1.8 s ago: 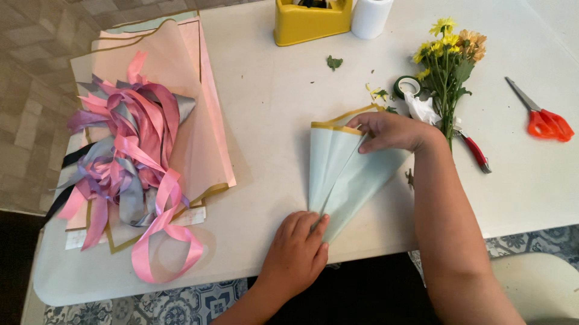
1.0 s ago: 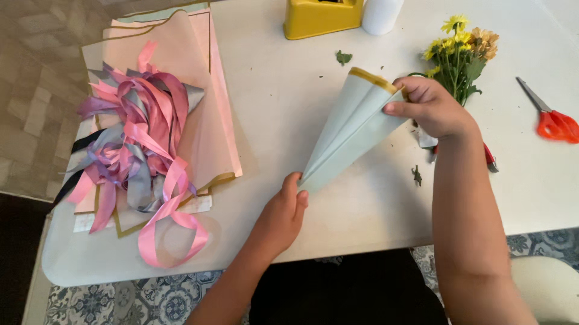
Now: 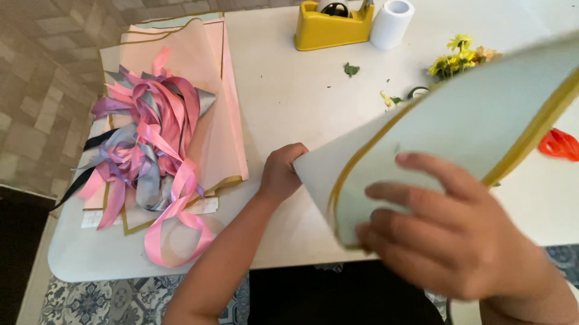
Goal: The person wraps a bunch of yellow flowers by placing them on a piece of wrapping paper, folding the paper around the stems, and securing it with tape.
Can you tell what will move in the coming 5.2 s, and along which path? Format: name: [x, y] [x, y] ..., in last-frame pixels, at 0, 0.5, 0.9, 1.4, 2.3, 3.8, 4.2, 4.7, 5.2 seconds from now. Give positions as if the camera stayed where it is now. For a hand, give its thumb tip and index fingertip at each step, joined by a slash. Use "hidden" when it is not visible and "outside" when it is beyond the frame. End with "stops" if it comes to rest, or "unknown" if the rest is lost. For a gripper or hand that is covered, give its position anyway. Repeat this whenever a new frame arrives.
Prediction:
light blue wrapping paper with gold trim: [425, 140] [409, 133] [387, 121] [359, 95] [360, 122] [372, 113] [350, 102] [355, 123] [338, 122]
bunch of yellow and orange flowers: [460, 65] [460, 65] [460, 65] [460, 65] [460, 65] hidden [496, 30] [448, 55] [412, 65]
left hand: [301, 173]/[302, 170] [286, 163]/[285, 162] [336, 181]/[330, 203] [321, 172]/[316, 180] [300, 193]/[292, 193] [289, 197]/[289, 188] [288, 190]/[285, 190] [301, 206]/[299, 199] [310, 209]/[298, 214]
right hand: [354, 239]/[372, 234] [345, 239]/[355, 236] [393, 67]/[395, 65] [423, 85]/[447, 56] [390, 119]/[388, 116] unknown

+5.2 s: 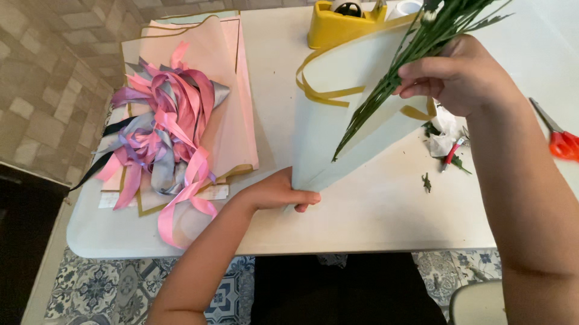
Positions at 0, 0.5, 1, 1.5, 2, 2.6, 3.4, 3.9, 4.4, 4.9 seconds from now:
light blue wrapping paper with gold trim: [348, 113] [343, 108] [357, 145] [351, 147] [348, 162] [341, 178] [348, 164] [350, 160] [357, 160] [346, 163]
bunch of yellow and orange flowers: [421, 50] [405, 49] [390, 65] [370, 77] [387, 71] [359, 104] [313, 143] [317, 136] [327, 135] [347, 137]
left hand: [318, 195]/[306, 200] [319, 192]/[325, 179] [309, 171]/[318, 163] [320, 167]/[320, 162] [294, 146]/[280, 136] [293, 220]/[301, 203] [316, 183]/[312, 182] [339, 181]/[333, 178] [336, 184]/[339, 183] [335, 185]/[337, 177]
right hand: [404, 72]/[407, 74] [398, 69]/[395, 68] [380, 81]/[380, 86] [367, 97]/[367, 96] [375, 80]/[375, 81] [349, 111]/[353, 111] [313, 155]/[318, 154] [329, 152]/[327, 140] [321, 154]/[332, 148] [342, 153]/[355, 144]

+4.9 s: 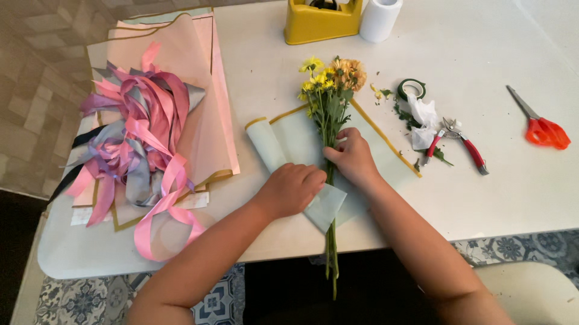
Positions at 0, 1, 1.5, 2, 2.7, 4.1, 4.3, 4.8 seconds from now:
light blue wrapping paper with gold trim: [330, 162] [302, 148] [306, 148] [307, 147] [312, 151] [297, 158] [310, 150] [312, 150]
bunch of yellow and orange flowers: [329, 135] [312, 134] [305, 136] [293, 135] stops
left hand: [321, 185]/[322, 176] [305, 197]/[298, 189] [320, 198]/[312, 188] [329, 191]/[313, 168] [324, 188]/[312, 173] [323, 182]/[316, 180] [321, 179]/[319, 180] [322, 183]/[309, 182]
right hand: [327, 151]/[339, 141] [313, 145]/[323, 134] [312, 147]/[319, 129] [312, 156]/[309, 146] [372, 169]/[354, 163] [330, 195]/[331, 180] [339, 189]/[336, 172] [342, 195]/[339, 180]

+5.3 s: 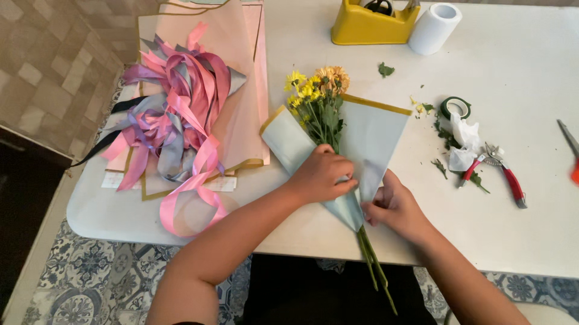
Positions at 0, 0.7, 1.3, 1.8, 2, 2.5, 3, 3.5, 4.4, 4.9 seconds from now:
light blue wrapping paper with gold trim: [342, 152] [324, 156] [323, 154] [327, 157] [332, 158] [337, 155] [335, 156] [345, 155] [363, 153] [366, 152]
bunch of yellow and orange flowers: [327, 138] [331, 132] [333, 138] [333, 138] [341, 141] [346, 137] [350, 141] [350, 141] [355, 142] [347, 141]
left hand: [355, 179]/[343, 179] [347, 159]/[348, 139] [326, 191]/[317, 178] [349, 206]/[345, 185] [355, 214]/[355, 195] [359, 220]/[357, 201] [350, 194]/[358, 186] [367, 204]/[353, 188] [365, 190]/[366, 192] [357, 234]/[355, 199]
right hand: [363, 210]/[363, 177] [356, 202]/[351, 179] [349, 197]/[343, 181] [347, 160]/[350, 104] [351, 136]/[354, 121] [363, 111]/[374, 116] [365, 117]/[369, 117] [404, 116]/[401, 120] [393, 189]/[401, 178] [394, 191]/[402, 180]

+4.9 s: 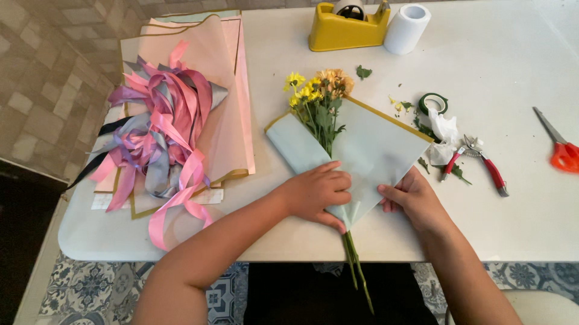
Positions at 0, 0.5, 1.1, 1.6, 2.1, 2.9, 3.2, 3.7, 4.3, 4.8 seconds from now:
bunch of yellow and orange flowers: [327, 144] [303, 149] [294, 150] [310, 143] [315, 145] [312, 148] [314, 152] [317, 148] stops
left hand: [344, 234]/[340, 200] [341, 236]/[325, 201] [334, 231]/[319, 200] [351, 230]/[357, 193] [352, 236]/[346, 200] [346, 230]/[343, 198] [345, 225]/[329, 195] [345, 221]/[328, 187] [347, 216]/[328, 188] [350, 207]/[336, 186]
right hand: [380, 189]/[387, 178] [374, 196]/[412, 155] [348, 209]/[348, 178] [345, 222]/[352, 187] [353, 223]/[346, 218] [350, 234]/[366, 206] [364, 258]/[348, 251] [357, 262]/[344, 250] [371, 256]/[352, 247] [389, 212]/[382, 196]

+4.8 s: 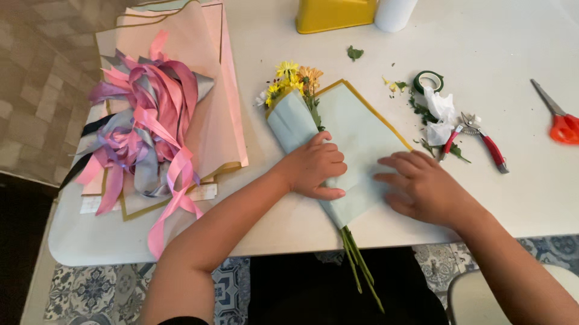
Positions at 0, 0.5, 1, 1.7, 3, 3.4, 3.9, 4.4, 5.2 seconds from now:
light blue wrapping paper with gold trim: [339, 144] [340, 144] [341, 147] [345, 150] [338, 133] [313, 137] [316, 126] [337, 121] [313, 87]
bunch of yellow and orange flowers: [308, 134] [307, 131] [307, 133] [305, 132] [302, 130] [301, 127] [311, 125] [332, 117] [317, 71]
left hand: [346, 194]/[330, 173] [340, 181]/[328, 175] [339, 179]/[324, 176] [342, 185]/[325, 179] [339, 183]/[327, 179] [340, 183]/[335, 160] [315, 165]/[312, 165] [338, 140]/[311, 133] [313, 132]/[306, 125]
right hand: [385, 196]/[378, 180] [394, 162]/[412, 135] [344, 263]/[371, 265] [359, 231]/[385, 240] [385, 117]/[394, 97] [302, 123]/[307, 109] [334, 190]/[348, 166] [350, 186]/[352, 175] [326, 200]/[336, 184]

